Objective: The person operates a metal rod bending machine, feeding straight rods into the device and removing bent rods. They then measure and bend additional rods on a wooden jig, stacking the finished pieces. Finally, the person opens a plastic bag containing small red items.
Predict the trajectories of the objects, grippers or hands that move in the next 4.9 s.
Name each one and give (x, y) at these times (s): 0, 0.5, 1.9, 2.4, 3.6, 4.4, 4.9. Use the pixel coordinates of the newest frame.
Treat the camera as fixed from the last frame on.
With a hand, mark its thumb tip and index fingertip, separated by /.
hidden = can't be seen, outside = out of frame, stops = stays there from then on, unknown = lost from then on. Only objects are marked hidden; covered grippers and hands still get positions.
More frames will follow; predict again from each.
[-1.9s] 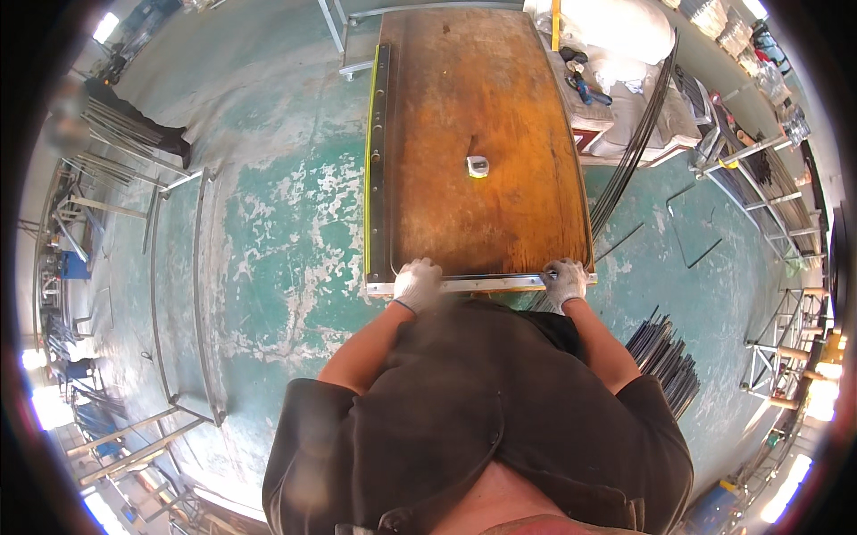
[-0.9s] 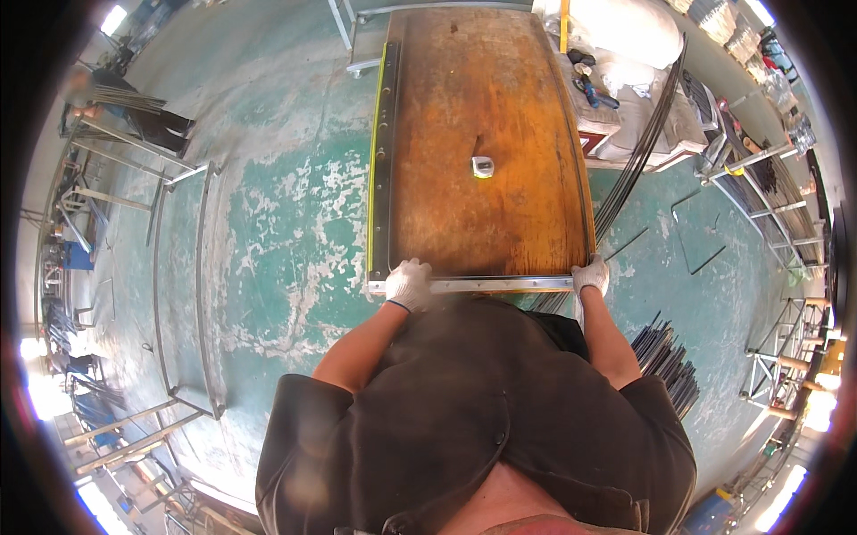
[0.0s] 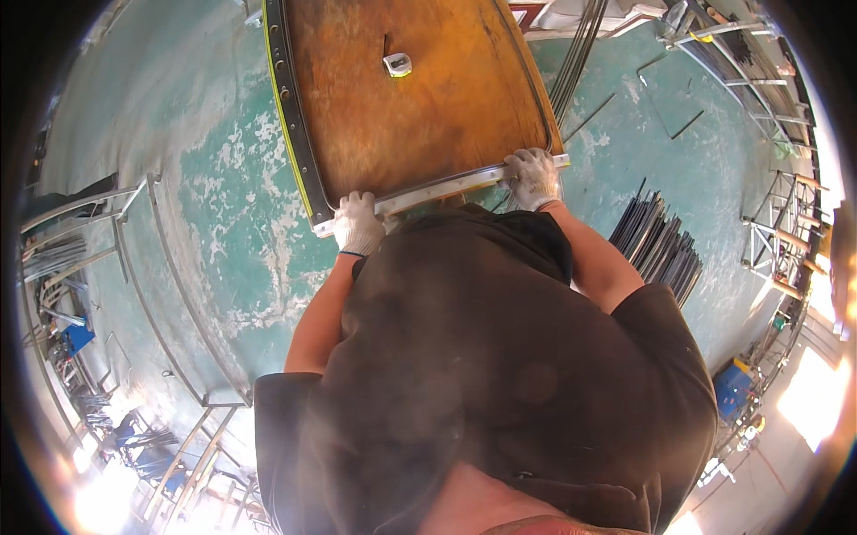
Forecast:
U-shaped bent metal rod: (449, 179) (444, 179) (360, 208) (409, 152) (446, 178) stops
left hand: (378, 215)/(369, 203) (381, 211)/(376, 206) (137, 51)/outside (268, 139)/(270, 124) (370, 207)/(366, 202) (377, 214)/(368, 204) (372, 208)/(370, 204)
right hand: (506, 182)/(508, 162) (509, 177)/(510, 161) (348, 199)/(340, 201) (439, 149)/(425, 140) (541, 140)/(546, 133) (509, 173)/(505, 161) (498, 178)/(501, 171)

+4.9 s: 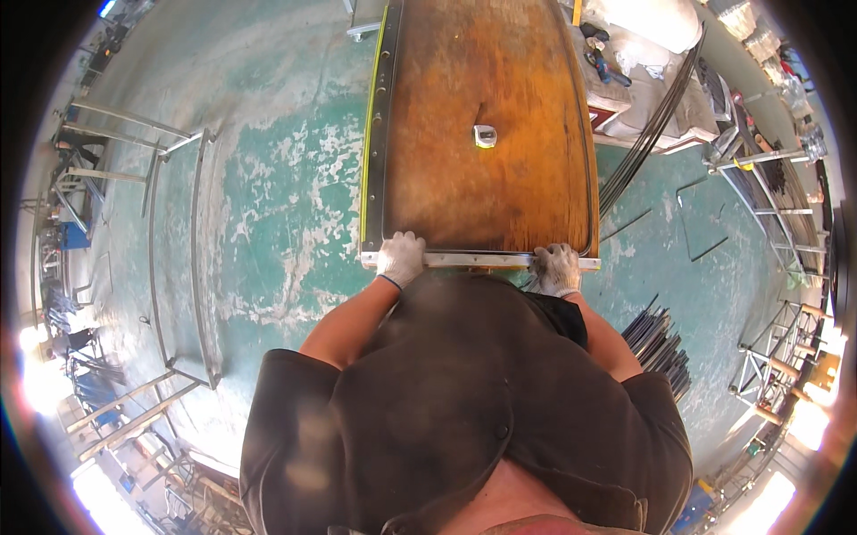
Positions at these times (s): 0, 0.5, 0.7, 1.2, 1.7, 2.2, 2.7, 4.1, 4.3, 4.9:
U-shaped bent metal rod: (485, 251) (483, 253) (485, 256) (476, 257) (460, 356) (450, 385) (456, 395) (477, 401) stops
U-shaped bent metal rod: hidden hidden hidden hidden hidden hidden hidden (370, 491) (364, 512) outside
left hand: (417, 255)/(416, 250) (420, 257)/(414, 249) (419, 262)/(410, 250) (403, 244)/(403, 239) (485, 316)/(486, 320) (487, 383)/(485, 389) (490, 442)/(487, 449) (450, 376)/(453, 374) (446, 391)/(450, 388) (450, 489)/(456, 481)
right hand: (535, 263)/(539, 258) (578, 238)/(582, 233) (589, 234)/(592, 230) (625, 261)/(612, 269) (482, 496)/(479, 485) (445, 497)/(440, 485) (431, 496)/(429, 483) (397, 496)/(397, 496) (387, 513)/(388, 517) outside

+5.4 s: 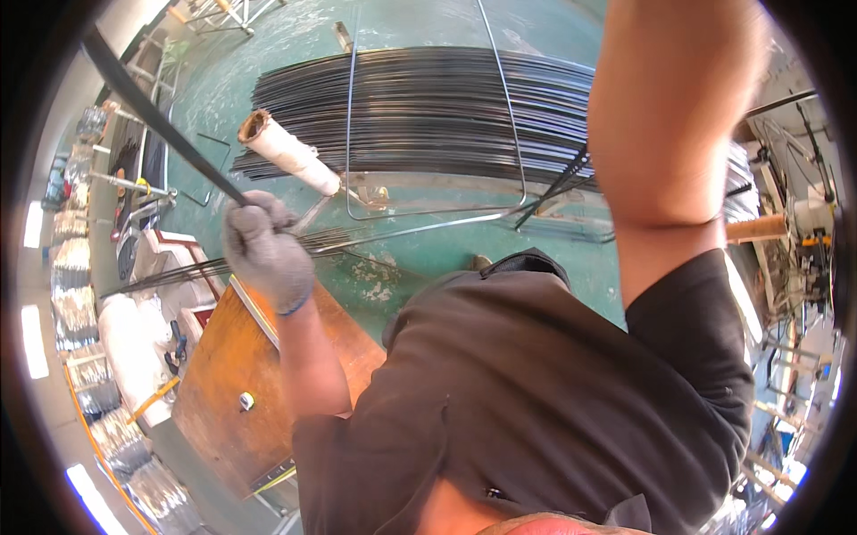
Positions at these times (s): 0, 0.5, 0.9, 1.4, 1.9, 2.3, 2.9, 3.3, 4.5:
U-shaped bent metal rod: (442, 225) (407, 264) (383, 310) (339, 328) (297, 347) (288, 350) (300, 337) stops
left hand: (251, 197)/(280, 196) (191, 321)/(219, 311) (234, 406)/(246, 406) (335, 435)/(335, 431) (321, 433)/(324, 440) (317, 389)/(316, 387) (335, 380)/(336, 383) (338, 376)/(339, 381) (332, 381)/(334, 382)
right hand: (550, 54)/(566, 45) (524, 76)/(531, 68) (348, 160)/(355, 164) (266, 245)/(273, 240) (227, 299)/(234, 291) (233, 299)/(229, 300) (241, 279)/(236, 282) (243, 277)/(237, 276) (242, 275)/(239, 271)

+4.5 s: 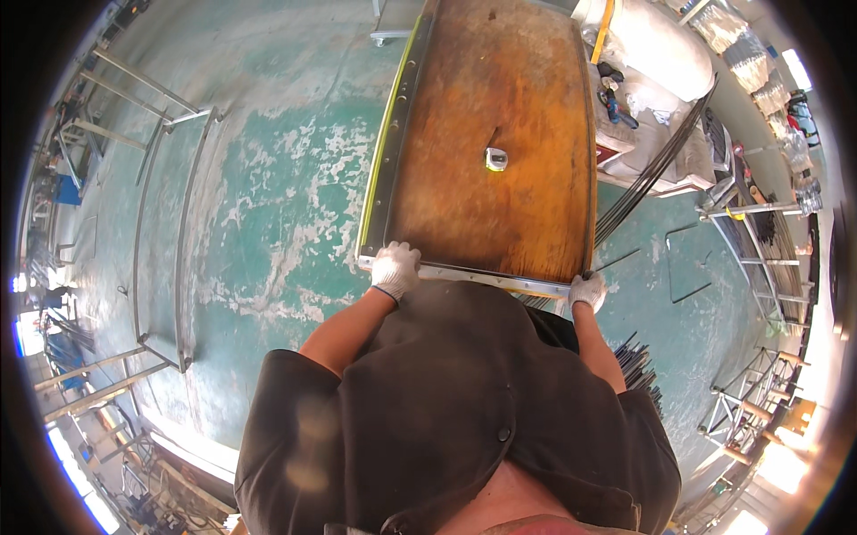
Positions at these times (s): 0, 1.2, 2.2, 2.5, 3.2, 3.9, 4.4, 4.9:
U-shaped bent metal rod: (485, 273) (485, 271) (479, 269) (482, 271) (481, 271) (556, 256) (527, 251) (479, 262)
left hand: (414, 266)/(413, 263) (418, 266)/(414, 263) (417, 269)/(417, 262) (418, 270)/(418, 262) (419, 267)/(417, 262) (453, 219)/(451, 217) (469, 133)/(489, 142) (396, 198)/(389, 190)
right hand: (580, 277)/(587, 273) (577, 277)/(586, 272) (549, 282)/(556, 280) (550, 282)/(558, 279) (573, 274)/(582, 269) (721, 227)/(701, 189) (452, 212)/(465, 198) (504, 270)/(501, 264)

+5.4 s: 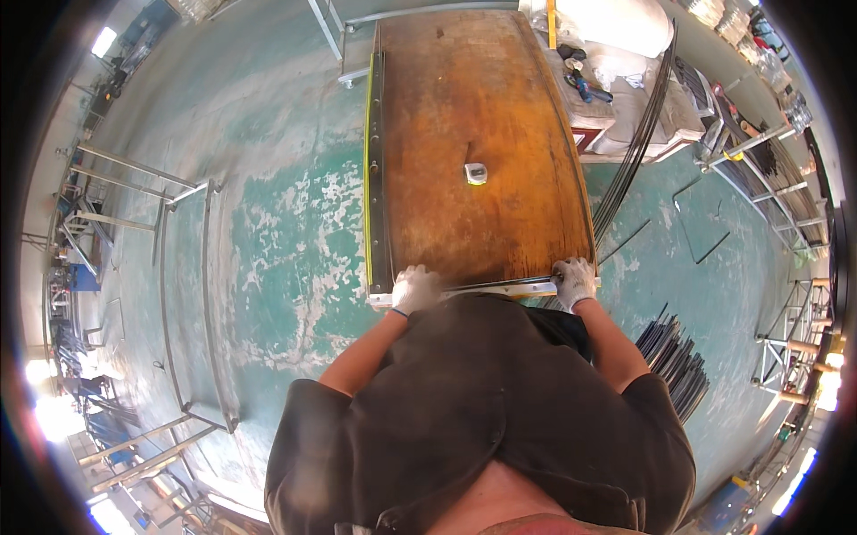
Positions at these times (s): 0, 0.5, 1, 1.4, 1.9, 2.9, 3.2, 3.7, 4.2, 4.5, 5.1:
left hand: (434, 289)/(435, 280) (429, 287)/(427, 284) (425, 291)/(421, 286) (426, 290)/(421, 285) (425, 292)/(421, 287) (421, 291)/(418, 286) (420, 295)/(414, 289) (431, 303)/(416, 289) (434, 293)/(431, 290) stops
right hand: (555, 280)/(556, 274) (555, 276)/(557, 273) (550, 279)/(554, 276) (571, 273)/(579, 262) (582, 270)/(593, 261) (587, 255)/(592, 249) (575, 271)/(586, 260) (546, 292)/(549, 279) (537, 297)/(539, 282) stops

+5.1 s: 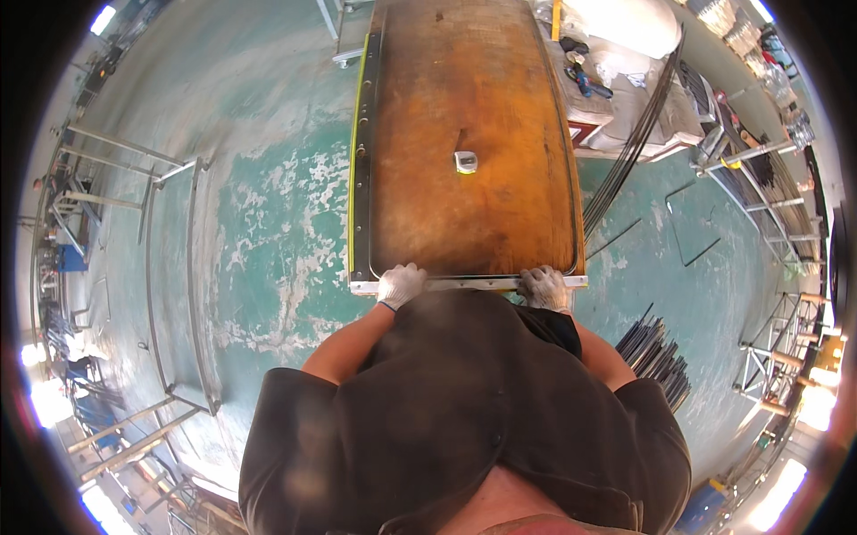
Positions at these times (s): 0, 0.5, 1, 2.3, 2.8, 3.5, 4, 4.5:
U-shaped bent metal rod: hidden hidden hidden (473, 452) (473, 452) (455, 420) (466, 413) (436, 438)
U-shaped bent metal rod: (474, 276) (473, 277) (483, 275) (467, 427) (449, 465) (459, 440) (465, 432) (430, 457)
left hand: (423, 282)/(416, 279) (409, 278)/(407, 278) (411, 289)/(407, 277) (527, 256)/(526, 255) (563, 425)/(569, 423) (561, 401)/(564, 398) (556, 390)/(561, 383) (529, 420)/(529, 417)
right hand: (519, 287)/(525, 278) (521, 286)/(522, 279) (575, 235)/(580, 225) (536, 494)/(532, 488) (453, 520)/(450, 517) (448, 501)/(444, 501) (459, 510)/(456, 507) outside

